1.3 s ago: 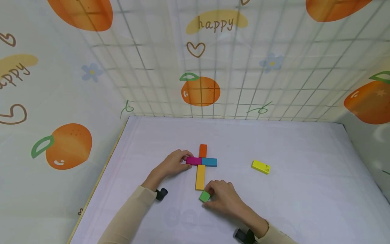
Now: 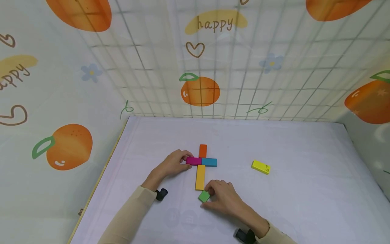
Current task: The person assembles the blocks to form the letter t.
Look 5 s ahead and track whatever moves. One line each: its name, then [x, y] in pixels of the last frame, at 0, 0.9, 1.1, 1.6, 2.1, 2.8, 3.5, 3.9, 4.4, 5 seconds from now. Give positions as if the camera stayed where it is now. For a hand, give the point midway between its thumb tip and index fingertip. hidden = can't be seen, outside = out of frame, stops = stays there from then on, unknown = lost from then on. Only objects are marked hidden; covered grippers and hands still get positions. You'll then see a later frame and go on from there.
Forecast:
yellow rectangular block: [261, 167] [261, 167] [261, 167] [261, 167] [261, 167] [261, 167] [261, 166] [261, 166] [258, 167] [251, 170]
right hand: [202, 198] [219, 185] [222, 183] [235, 178] [250, 172] [262, 165] [262, 168] [261, 168] [259, 169] [251, 172]

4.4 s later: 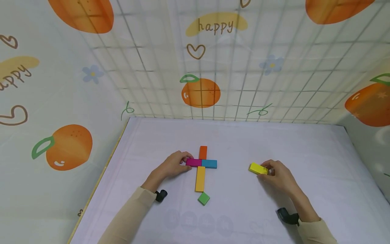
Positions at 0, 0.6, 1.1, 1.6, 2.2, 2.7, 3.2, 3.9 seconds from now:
yellow rectangular block: [258, 169] [252, 172] [243, 176] [235, 181] [228, 189] [223, 196] [220, 201] [219, 203]
right hand: [259, 171] [252, 174] [244, 178] [236, 183] [229, 190] [223, 197] [220, 203] [219, 205]

